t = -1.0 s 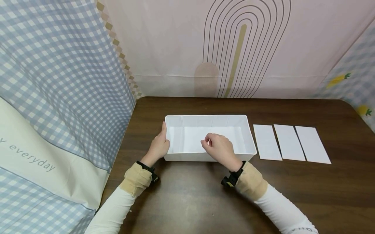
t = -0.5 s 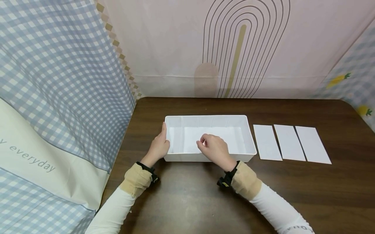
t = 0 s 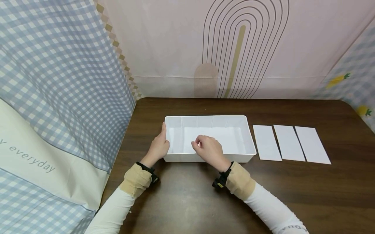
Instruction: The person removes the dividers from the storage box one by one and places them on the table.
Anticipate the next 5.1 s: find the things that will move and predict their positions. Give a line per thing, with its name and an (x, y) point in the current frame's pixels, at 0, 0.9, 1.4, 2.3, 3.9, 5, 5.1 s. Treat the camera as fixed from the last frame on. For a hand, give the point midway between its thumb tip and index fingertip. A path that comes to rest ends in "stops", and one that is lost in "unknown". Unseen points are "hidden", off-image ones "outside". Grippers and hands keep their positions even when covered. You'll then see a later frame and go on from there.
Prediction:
right hand: (196, 144) (188, 146) (185, 146) (182, 147) (184, 147) stops

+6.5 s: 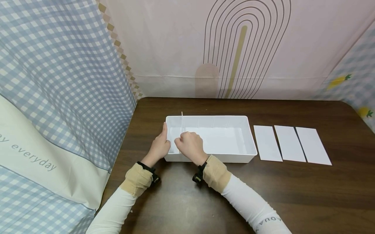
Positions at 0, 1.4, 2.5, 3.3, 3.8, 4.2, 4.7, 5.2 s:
white plastic divider: (181, 131) (182, 129) (181, 125) (183, 123) (186, 123) (190, 123) (195, 123) (197, 124)
right hand: (184, 142) (185, 140) (186, 137) (191, 135) (195, 134) (202, 134) (207, 134) (210, 135)

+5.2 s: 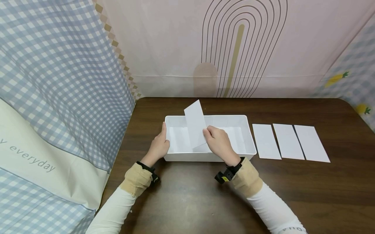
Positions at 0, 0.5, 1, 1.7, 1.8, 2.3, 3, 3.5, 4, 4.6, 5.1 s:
white plastic divider: (196, 124) (201, 123) (207, 122) (213, 122) (214, 122) (219, 121) (226, 120) (231, 120) (236, 119) (245, 118) (253, 117)
right hand: (209, 134) (214, 134) (220, 133) (227, 132) (228, 132) (233, 132) (240, 131) (245, 130) (249, 130) (258, 127) (267, 128)

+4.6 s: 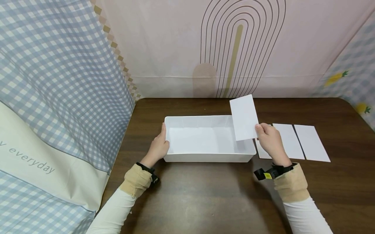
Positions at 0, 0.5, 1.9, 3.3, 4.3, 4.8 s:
white plastic divider: (244, 118) (253, 117) (273, 121) (290, 125) (305, 128) hidden
right hand: (257, 127) (267, 128) (288, 133) (303, 137) (319, 141) unknown

